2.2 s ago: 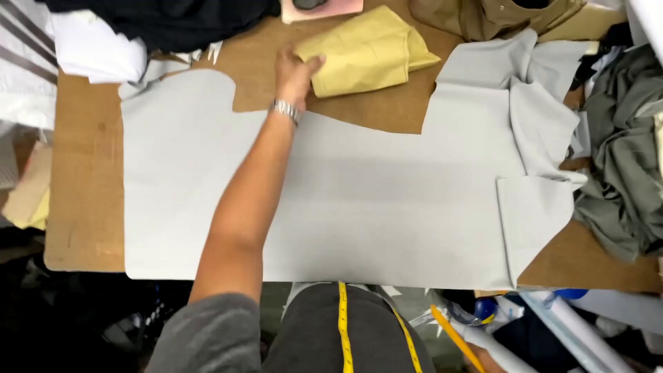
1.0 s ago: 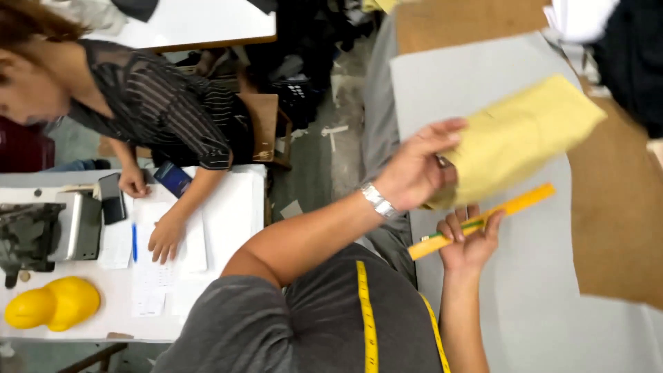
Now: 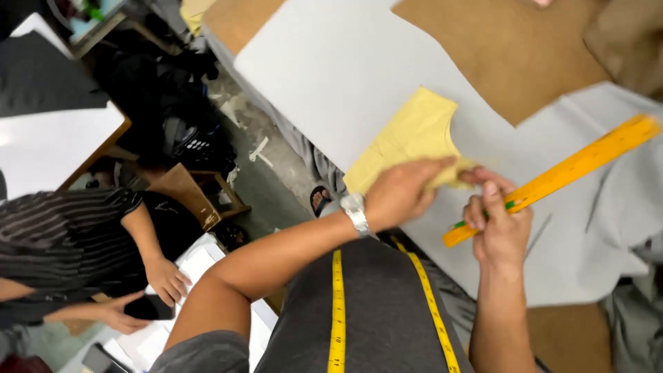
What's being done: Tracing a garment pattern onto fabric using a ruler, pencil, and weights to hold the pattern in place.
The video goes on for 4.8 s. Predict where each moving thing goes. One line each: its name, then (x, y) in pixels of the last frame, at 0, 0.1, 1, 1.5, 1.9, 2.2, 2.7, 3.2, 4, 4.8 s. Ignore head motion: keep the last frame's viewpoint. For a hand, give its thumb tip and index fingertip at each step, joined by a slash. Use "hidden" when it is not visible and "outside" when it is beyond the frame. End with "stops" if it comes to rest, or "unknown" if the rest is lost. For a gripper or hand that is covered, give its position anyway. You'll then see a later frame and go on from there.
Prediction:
yellow paper garment pattern: (412, 145) (437, 136) (471, 96) (376, 32) (345, 26) (337, 34) (337, 34) (347, 16) (445, 78) (402, 120)
orange ruler: (551, 181) (596, 201) (607, 170) (466, 176) (453, 86) (412, 84) (397, 62) (401, 63) (539, 206) (491, 217)
green pencil: (492, 212) (527, 228) (476, 200) (455, 189) (441, 111) (397, 112) (378, 91) (382, 94) (490, 215) (464, 229)
left hand: (437, 189)/(454, 158) (431, 135)/(431, 103) (544, 99)/(582, 78) (364, 84)/(378, 59) (326, 13)/outside (316, 45)/(323, 8) (348, 32)/(345, 31) (370, 50)/(375, 46) outside (346, 75)/(347, 49)
right hand: (489, 182)/(481, 173) (528, 191)/(517, 184) (542, 154)/(564, 143) (444, 169)/(445, 171) (426, 94)/(426, 94) (390, 83)/(386, 85) (373, 58)/(370, 62) (379, 51)/(389, 61) (507, 187)/(512, 205) (468, 201)/(468, 213)

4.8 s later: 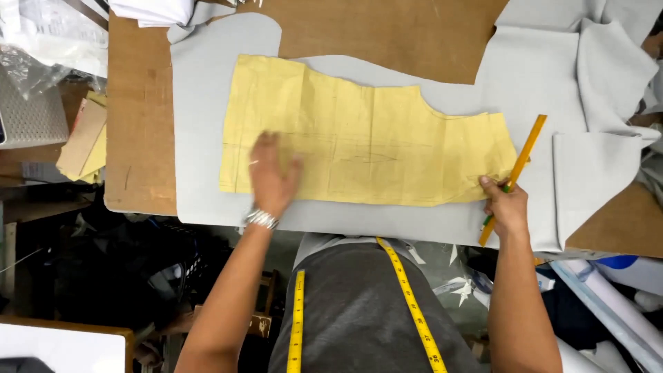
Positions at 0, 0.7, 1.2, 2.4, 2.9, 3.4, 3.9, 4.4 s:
yellow paper garment pattern: (368, 140) (322, 133) (330, 136) (329, 139) (329, 137) (329, 137) (334, 140) (331, 142)
orange ruler: (514, 178) (451, 183) (453, 189) (442, 175) stops
left hand: (297, 156)/(278, 133) (299, 151)/(274, 120) (296, 149)/(272, 124) (262, 119)/(235, 95) unknown
right hand: (482, 176)/(489, 185) (441, 184)/(452, 166) (441, 185)/(455, 171) (426, 181)/(452, 161) (427, 181)/(452, 161) (426, 182)/(452, 162) (434, 176)/(456, 161) (431, 182)/(456, 161)

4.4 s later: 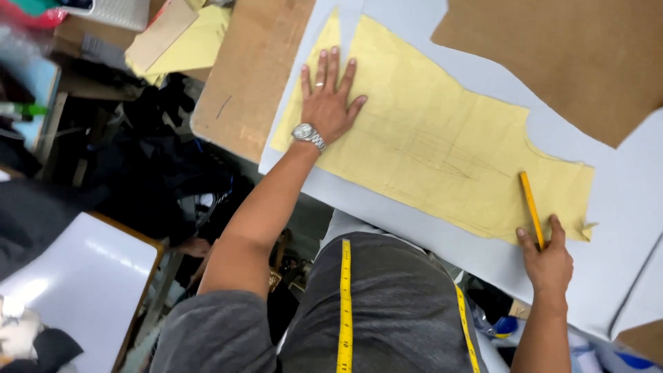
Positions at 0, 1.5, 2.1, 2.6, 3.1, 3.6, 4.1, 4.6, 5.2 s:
yellow paper garment pattern: (430, 145) (412, 132) (387, 118) (381, 120) (372, 127) stops
orange ruler: (537, 228) (339, 95) (334, 95) (344, 85) (339, 86) stops
left hand: (366, 95)/(353, 58) (321, 125)/(307, 103) (298, 137)/(304, 135) (299, 135)/(301, 127) (287, 139)/(285, 139) (288, 135)/(282, 136) (287, 133)/(278, 130) (292, 133)/(294, 128) (338, 148)/(323, 132)
right hand: (522, 230)/(553, 218) (335, 105)/(338, 83) (326, 115)/(333, 70) (332, 91)/(327, 68) (334, 111)/(338, 69) (332, 112)/(338, 70) (331, 113)/(338, 70) (332, 114)/(340, 71) (326, 100)/(330, 66)

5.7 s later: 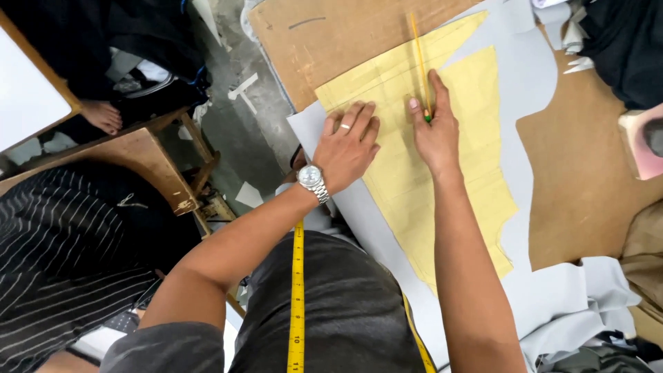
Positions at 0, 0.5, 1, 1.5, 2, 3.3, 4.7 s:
yellow paper garment pattern: (430, 155) (441, 168) (455, 201) (460, 212) (457, 206) (443, 209) (448, 197)
orange ruler: (425, 88) (448, 131) (506, 315) (517, 330) (512, 326) (490, 316) (504, 319)
green pencil: (428, 118) (418, 148) (450, 291) (454, 294) (451, 295) (444, 297) (449, 294)
left hand: (378, 144)/(378, 120) (377, 150)/(380, 115) (385, 139)/(396, 103) (414, 155)/(430, 107) (406, 169)/(433, 111) (408, 193)/(431, 154) (384, 173)/(447, 149)
right hand: (413, 97)/(433, 68) (403, 132)/(432, 104) (450, 278)/(471, 271) (455, 279)/(472, 272) (446, 277)/(470, 276) (444, 284)/(467, 284) (443, 280)/(463, 278)

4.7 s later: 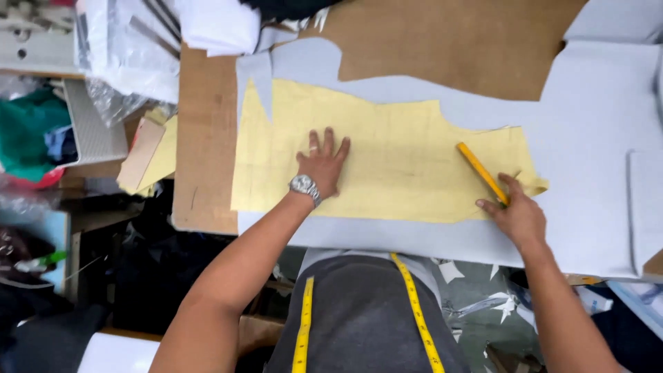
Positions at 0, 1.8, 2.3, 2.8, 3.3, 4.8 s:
yellow paper garment pattern: (378, 161) (347, 151) stops
orange ruler: (495, 189) hidden (529, 36) stops
green pencil: (502, 203) hidden outside hidden hidden hidden
pink rectangular slab weight: hidden hidden (388, 167) (376, 140) (358, 144) (333, 132)
left hand: (337, 196)/(347, 138) (333, 178)/(352, 142) (328, 181)/(352, 141) (335, 194)/(346, 137) (339, 194)/(334, 146) (336, 170)/(347, 114)

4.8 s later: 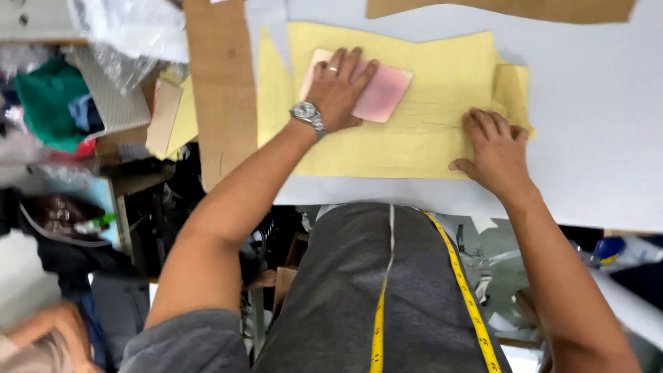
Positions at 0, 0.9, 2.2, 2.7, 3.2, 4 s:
dark grey stone weight: outside outside outside outside (458, 117) (490, 119)
left hand: (362, 127)/(373, 61) (437, 168)/(440, 137) (536, 127)/(522, 96) (574, 146)/(573, 113) (567, 181)/(557, 171) (475, 142)/(506, 97)
right hand: (452, 168)/(466, 117) (540, 161)/(589, 127) unknown

